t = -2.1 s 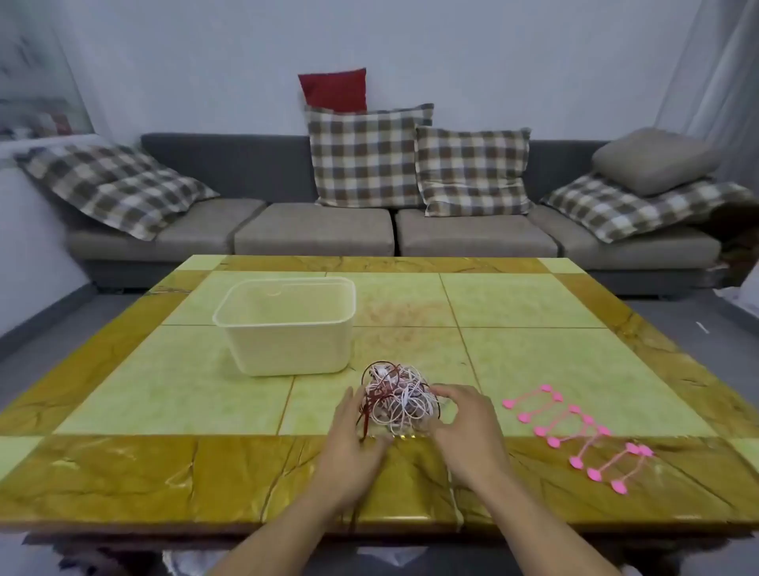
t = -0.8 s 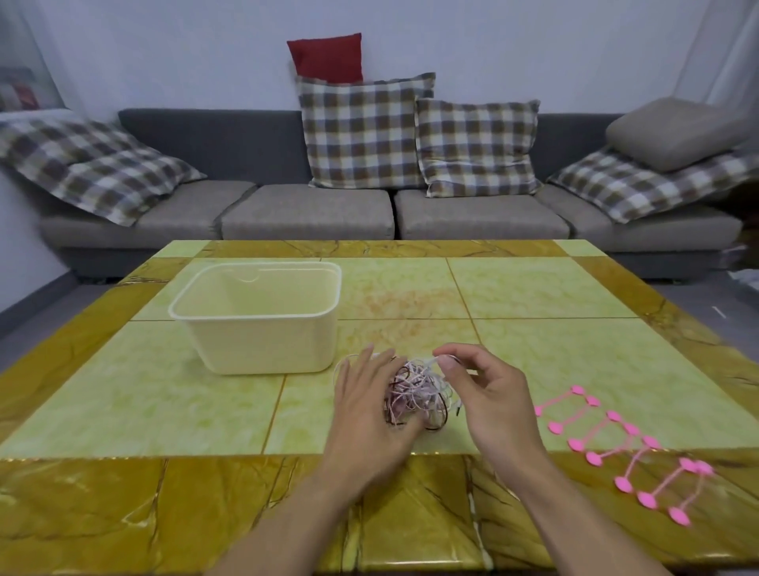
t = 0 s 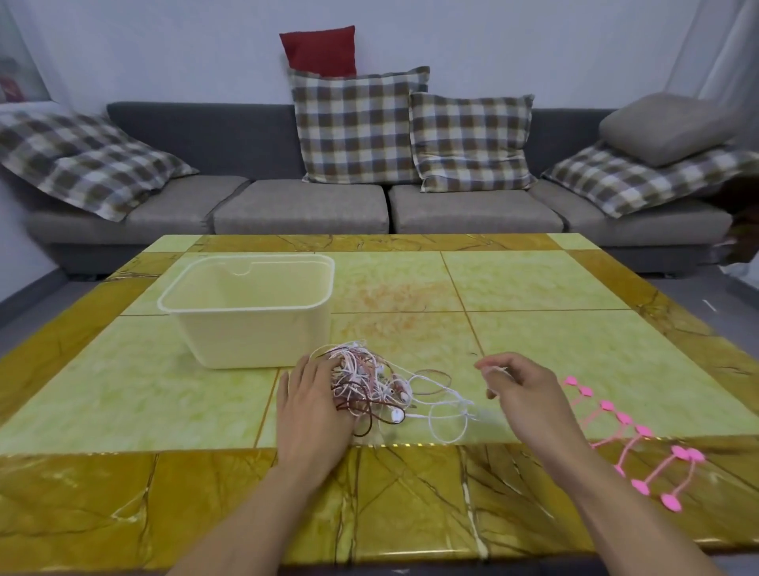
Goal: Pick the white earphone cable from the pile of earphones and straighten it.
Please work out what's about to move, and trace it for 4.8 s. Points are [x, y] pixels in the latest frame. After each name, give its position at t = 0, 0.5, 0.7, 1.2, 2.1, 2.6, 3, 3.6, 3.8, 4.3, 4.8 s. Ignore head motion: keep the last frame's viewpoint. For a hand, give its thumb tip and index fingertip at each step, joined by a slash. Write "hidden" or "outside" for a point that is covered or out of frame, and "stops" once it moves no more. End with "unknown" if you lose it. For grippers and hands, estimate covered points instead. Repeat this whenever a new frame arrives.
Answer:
tangled pile of earphones: [362, 382] [369, 384] [355, 379] [344, 373] [342, 370] [338, 373] stops
white earphone cable: [433, 406] [398, 419] [404, 425] [413, 384] [415, 373] [411, 404] [408, 392] [422, 392] [420, 394] [425, 401] [427, 404]
left hand: [348, 412]/[340, 357] [339, 401]/[365, 367] [387, 420]/[407, 404] [366, 412]/[374, 385] [385, 395]/[372, 379] [368, 396]/[362, 383] [380, 388]/[350, 403] [397, 389]/[366, 383] [404, 392]/[368, 368] [401, 389]/[392, 392] [396, 383]/[394, 386]
right hand: [487, 369]/[475, 367] [404, 429]/[397, 412] [406, 450]/[409, 423] [477, 354]/[470, 374] [461, 355]/[459, 370] [444, 398]/[458, 402] [429, 396]/[433, 406] [451, 364]/[442, 368] [445, 365]/[437, 367] [432, 368]/[424, 378] [422, 369]/[408, 390]

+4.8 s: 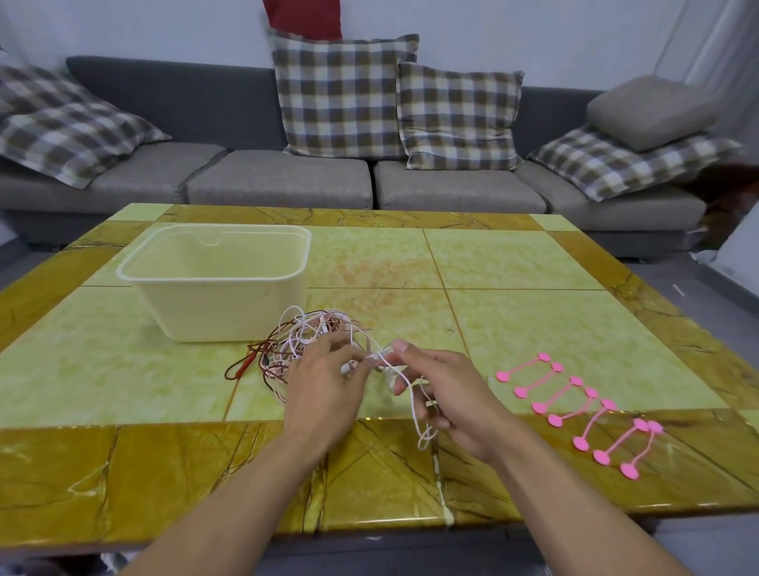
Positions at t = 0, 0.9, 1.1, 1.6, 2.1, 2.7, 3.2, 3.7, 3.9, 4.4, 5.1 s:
white earphone cable: [401, 378] [382, 371] [380, 355] [411, 351] [436, 316] [399, 355] [381, 357] [383, 366] [394, 358] [434, 394] [432, 392]
left hand: [371, 357]/[369, 360] [360, 355]/[363, 365] [345, 344]/[350, 344] [361, 364]/[349, 348] [339, 352]/[335, 344] [380, 347]/[385, 350] [374, 346]/[382, 352] [372, 349]/[378, 357] [362, 353]/[361, 372] [348, 369]/[351, 331] [312, 380]/[347, 350]
right hand: [396, 342]/[381, 363] [378, 366]/[380, 370] [398, 345]/[398, 346] [432, 323]/[424, 325] [456, 301]/[453, 308] [402, 350]/[387, 357] [387, 363]/[380, 361] [386, 364]/[391, 375] [422, 334]/[414, 345] [430, 340]/[425, 347] [349, 414]/[345, 387]

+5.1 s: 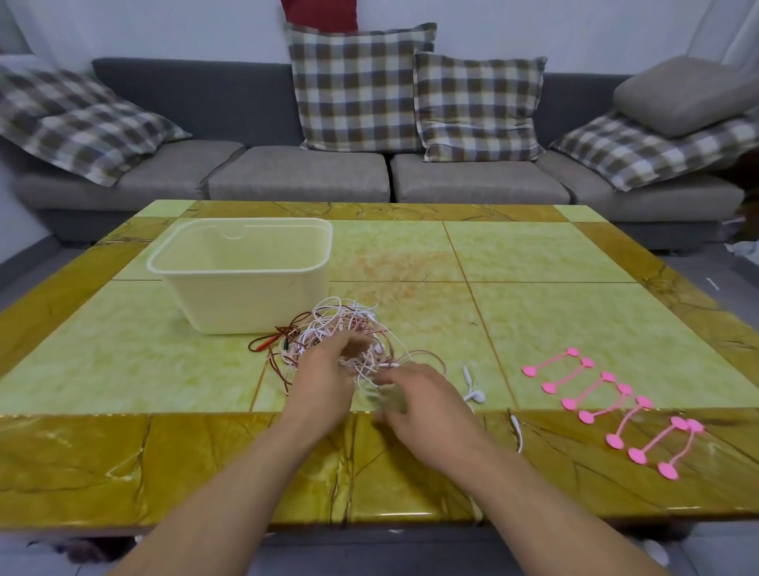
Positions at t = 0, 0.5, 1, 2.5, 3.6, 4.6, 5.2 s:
white earphone cable: [457, 386] [444, 380] [438, 405] [447, 370] [448, 374] [433, 387] [419, 392]
left hand: [335, 373]/[369, 343] [349, 367]/[362, 335] [370, 368]/[380, 346] [401, 364]/[394, 374] [400, 347]/[400, 344] [417, 366]/[430, 384] [410, 352]/[431, 391]
right hand: [373, 407]/[368, 380] [463, 305]/[451, 320] [419, 422]/[431, 419] [453, 362]/[452, 369] [443, 336]/[438, 345] [435, 350]/[432, 358] [424, 355]/[416, 360]

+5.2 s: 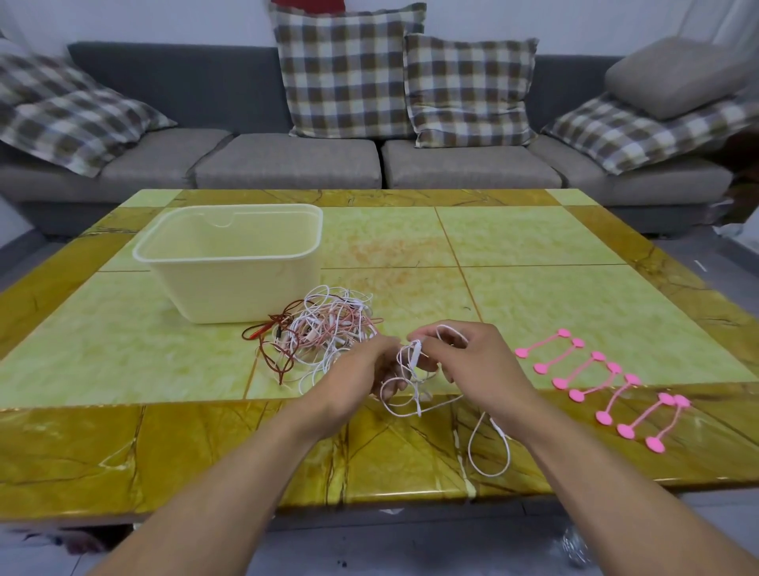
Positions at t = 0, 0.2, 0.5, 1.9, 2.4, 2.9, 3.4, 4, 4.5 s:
tangled pile of earphones: [317, 331] [317, 331] [317, 331] [319, 329] [333, 336] [342, 340] [341, 336] stops
white earphone cable: [413, 374] [408, 374] [410, 368] [428, 355] [467, 369] [458, 393] [436, 376] [432, 372] [435, 379]
left hand: [403, 334]/[424, 373] [398, 334]/[418, 362] [400, 325]/[415, 324] [363, 323]/[385, 314] [384, 348]/[389, 326] [376, 354]/[367, 316] [368, 328]/[379, 337] [363, 316]/[368, 324] [366, 314]/[367, 322]
right hand: [417, 338]/[410, 343] [409, 341]/[403, 339] [404, 352]/[405, 360] [440, 307]/[430, 318] [472, 295]/[482, 318] [411, 372]/[425, 380] [396, 341]/[397, 350] [412, 351]/[417, 364] [406, 364]/[419, 379]

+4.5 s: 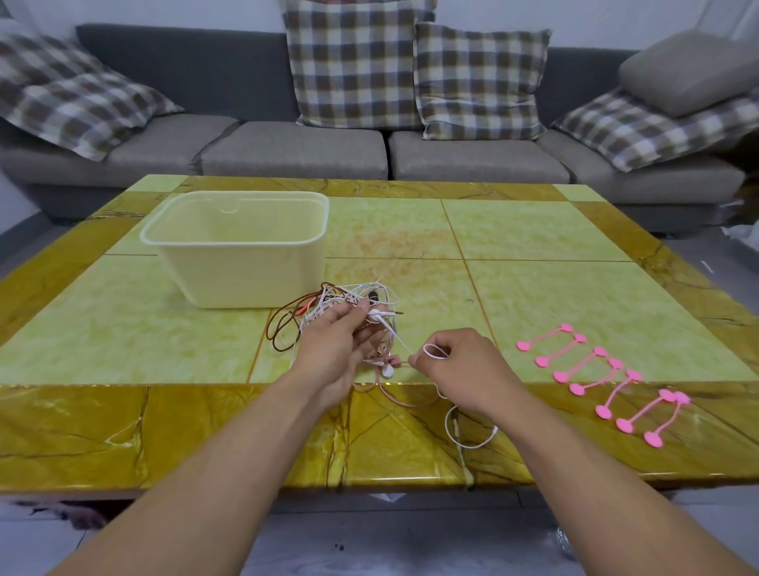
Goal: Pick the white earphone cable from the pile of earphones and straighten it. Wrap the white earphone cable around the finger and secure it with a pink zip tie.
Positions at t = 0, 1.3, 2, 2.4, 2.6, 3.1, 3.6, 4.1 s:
tangled pile of earphones: [339, 321] [302, 320] [245, 337] [237, 352] stops
white earphone cable: [436, 368] [447, 386] [440, 363] [462, 397] [464, 393] [444, 359] [435, 365] [395, 327]
left hand: [370, 302]/[371, 310] [352, 337]/[314, 304] [245, 328]/[248, 341] [375, 382]/[376, 351] [376, 381]/[383, 352] [353, 342]/[355, 330] [419, 358]/[418, 342] [347, 314]/[349, 309]
right hand: [408, 353]/[421, 368] [418, 410]/[436, 357] [417, 326]/[410, 334] [443, 382]/[462, 340] [468, 438]/[477, 382] [454, 361]/[453, 359] [449, 351]/[453, 347] [480, 330]/[468, 327]

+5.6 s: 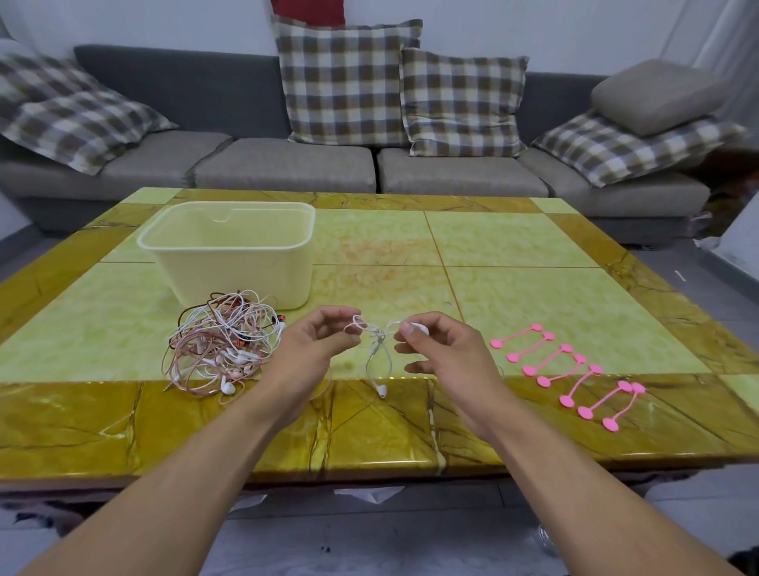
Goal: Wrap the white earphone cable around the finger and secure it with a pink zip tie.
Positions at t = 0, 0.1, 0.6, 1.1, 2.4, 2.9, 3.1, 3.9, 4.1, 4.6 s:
white earphone cable: [378, 342] [376, 339] [379, 346] [383, 355] [384, 363] [379, 380] [380, 383] [393, 362] [388, 381] [374, 390]
left hand: [357, 338]/[359, 316] [364, 342]/[369, 322] [377, 333]/[378, 337] [376, 340]/[379, 346] [369, 319]/[359, 337] [362, 315]/[342, 343] [365, 321]/[339, 341] [342, 325]/[331, 360] [334, 323]/[332, 362] [349, 325]/[372, 331]
right hand: [405, 327]/[401, 330] [402, 328]/[399, 333] [406, 334]/[405, 336] [385, 334]/[387, 343] [408, 340]/[395, 333] [382, 366]/[386, 369] [391, 367]/[399, 378] [438, 308]/[433, 320] [447, 312]/[441, 308] [373, 392]/[367, 356]

